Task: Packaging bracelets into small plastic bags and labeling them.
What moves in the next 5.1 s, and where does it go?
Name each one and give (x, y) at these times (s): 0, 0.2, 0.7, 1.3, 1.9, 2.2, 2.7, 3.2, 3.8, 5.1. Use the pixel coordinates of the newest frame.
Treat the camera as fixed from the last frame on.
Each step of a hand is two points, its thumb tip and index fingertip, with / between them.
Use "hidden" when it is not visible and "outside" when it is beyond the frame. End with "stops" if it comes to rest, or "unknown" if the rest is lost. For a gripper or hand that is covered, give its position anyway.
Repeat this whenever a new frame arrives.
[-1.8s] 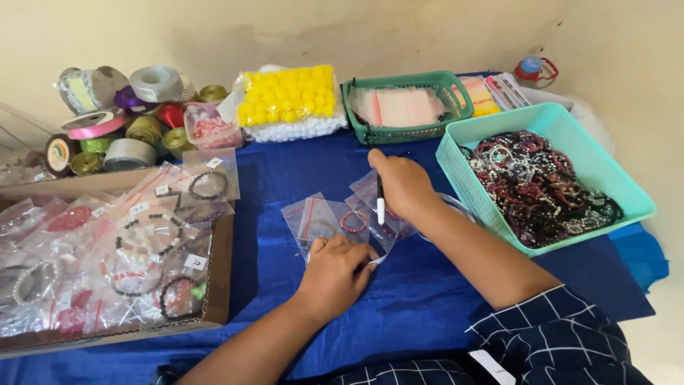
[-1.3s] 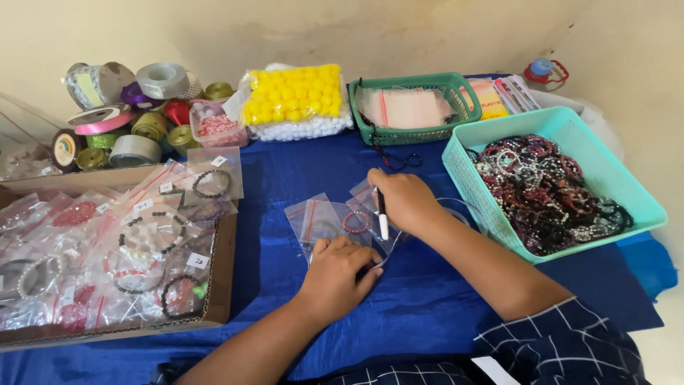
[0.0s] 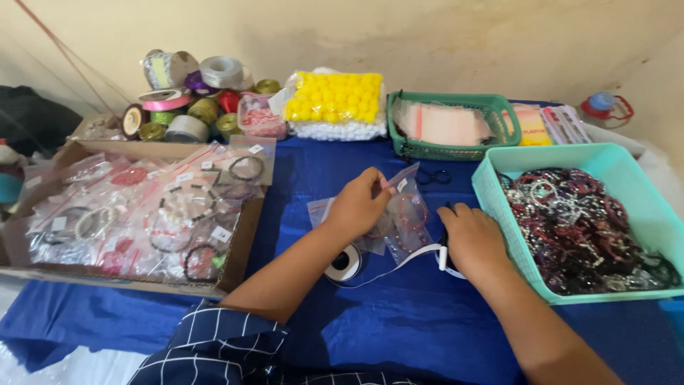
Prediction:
black marker with white cap: (444, 244) (442, 242) (441, 241) (438, 245) (437, 240) (452, 235) (434, 259) (445, 246) (431, 247) (421, 195)
roll of white label tape: (342, 262) (342, 262) (342, 262) (342, 262) (377, 279) (381, 279) (387, 261) stops
plastic bag with coral-red bead bracelet: (404, 203) (372, 197) (222, 164) (200, 174) stops
left hand: (393, 189)/(382, 189) (374, 190)/(367, 191) (188, 160)/(182, 158) (146, 168)/(128, 140) (374, 289)/(370, 257) (372, 288)/(366, 276) (377, 261)/(375, 257) stops
right hand: (454, 229)/(443, 211) (453, 227)/(440, 209) (451, 228)/(438, 209) (450, 230)/(437, 210) (449, 220)/(440, 208) (431, 214)/(435, 202) (401, 254)/(401, 244) (409, 246)/(402, 240) (397, 255)/(401, 255) (440, 216)/(450, 215)

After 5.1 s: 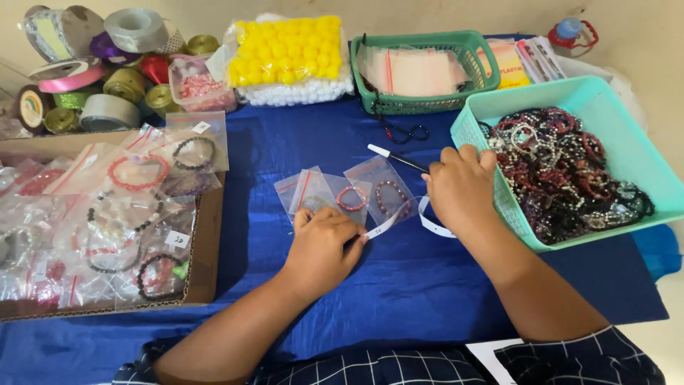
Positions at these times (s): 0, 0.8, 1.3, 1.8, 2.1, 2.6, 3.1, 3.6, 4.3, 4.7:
roll of white label tape: (374, 232) (368, 233) (368, 233) (375, 233) (329, 249) stops
plastic bag with red and black bead bracelet: (385, 191) (385, 191) (385, 191) (385, 191) (385, 191) (392, 193) (384, 175) (385, 187) (384, 193) (389, 192)
small white label sticker: (377, 231) (369, 233) (372, 232) (399, 215) (412, 200) (412, 185) (406, 178) (402, 180) (396, 182) (396, 181)
left hand: (365, 240)/(360, 240) (362, 239)/(367, 235) (359, 240)/(367, 235) (364, 244)/(367, 231) (371, 189)/(361, 177) (383, 195)/(362, 170) (387, 165)/(378, 159) (384, 177)/(374, 148) (390, 191)/(364, 140) (387, 192)/(374, 162)
right hand: (425, 179)/(435, 177) (367, 244)/(379, 232) (375, 240)/(380, 231) (400, 220)/(411, 216) (414, 205)/(425, 201) (414, 188)/(419, 187) (413, 183)/(411, 176) (409, 183)/(406, 176) (403, 191)/(416, 160) (408, 186)/(420, 158)

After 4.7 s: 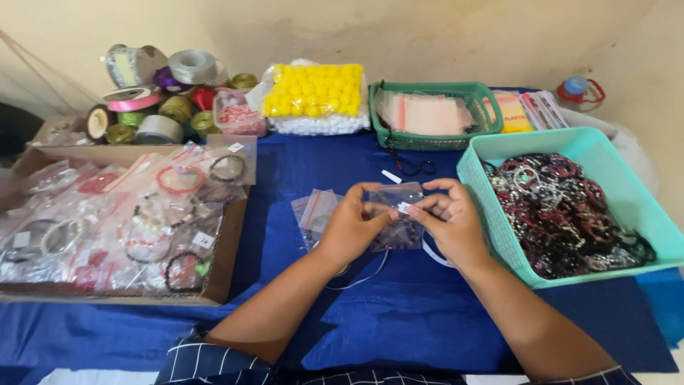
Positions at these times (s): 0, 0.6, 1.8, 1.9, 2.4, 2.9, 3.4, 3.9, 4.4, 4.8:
black marker with white cap: (400, 182) (400, 182) (400, 182) (400, 182) (425, 176) (425, 249) (429, 237) (429, 239) (430, 234) (431, 233)
roll of white label tape: (338, 267) (338, 267) (364, 280) (377, 275) (381, 256) (382, 245) (385, 245) (385, 249) stops
plastic bag with red and black bead bracelet: (397, 216) (303, 201) (157, 200) stops
small white label sticker: (404, 207) (314, 190) (138, 184) stops
left hand: (394, 214)/(384, 188) (296, 210)/(292, 190) (367, 266)/(365, 235) (378, 282)/(372, 249) (377, 260)/(374, 258) (378, 249)/(377, 247) (375, 250)/(377, 246) (377, 254)/(372, 252) stops
right hand: (414, 211)/(426, 187) (413, 217)/(421, 189) (431, 206)/(434, 193) (427, 208)/(431, 196) (426, 192)/(434, 185) (391, 245)/(393, 237) (410, 234)/(405, 223) (395, 235)/(387, 221) (398, 239)/(398, 241) (400, 239)/(401, 243)

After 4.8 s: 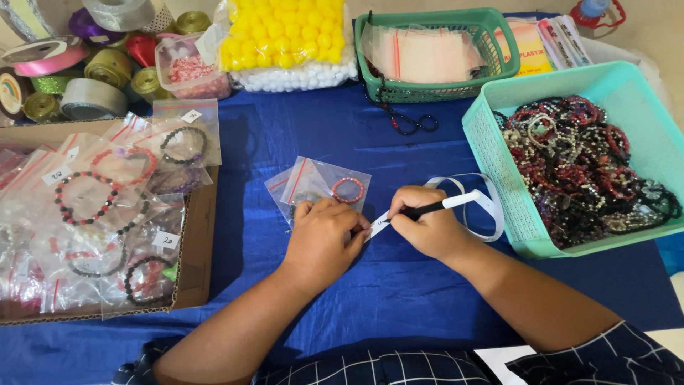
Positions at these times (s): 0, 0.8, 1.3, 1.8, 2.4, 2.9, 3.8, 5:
black marker with white cap: (430, 207) (398, 154) (408, 158) stops
roll of white label tape: (376, 227) (373, 223) (371, 223) (371, 222) (329, 239) stops
plastic bag with small red bead bracelet: (346, 188) (346, 188) (346, 188) (346, 188) (346, 188) (340, 185) (371, 217) (327, 179)
small white label sticker: (381, 224) (378, 221) (372, 223) (374, 222) (402, 211) (391, 214) (375, 217) (334, 165)
left hand: (368, 235)/(364, 234) (368, 234)/(362, 231) (363, 230)/(368, 225) (360, 230)/(369, 225) (332, 193)/(314, 174) (318, 191)/(297, 174) (361, 210)/(368, 181) (330, 191)/(336, 172)
right hand: (394, 214)/(395, 218) (415, 174)/(415, 155) (372, 236)/(381, 220) (378, 230)/(384, 223) (404, 218)/(415, 216) (387, 225)/(393, 218) (383, 225)/(384, 220) (355, 184)/(353, 175)

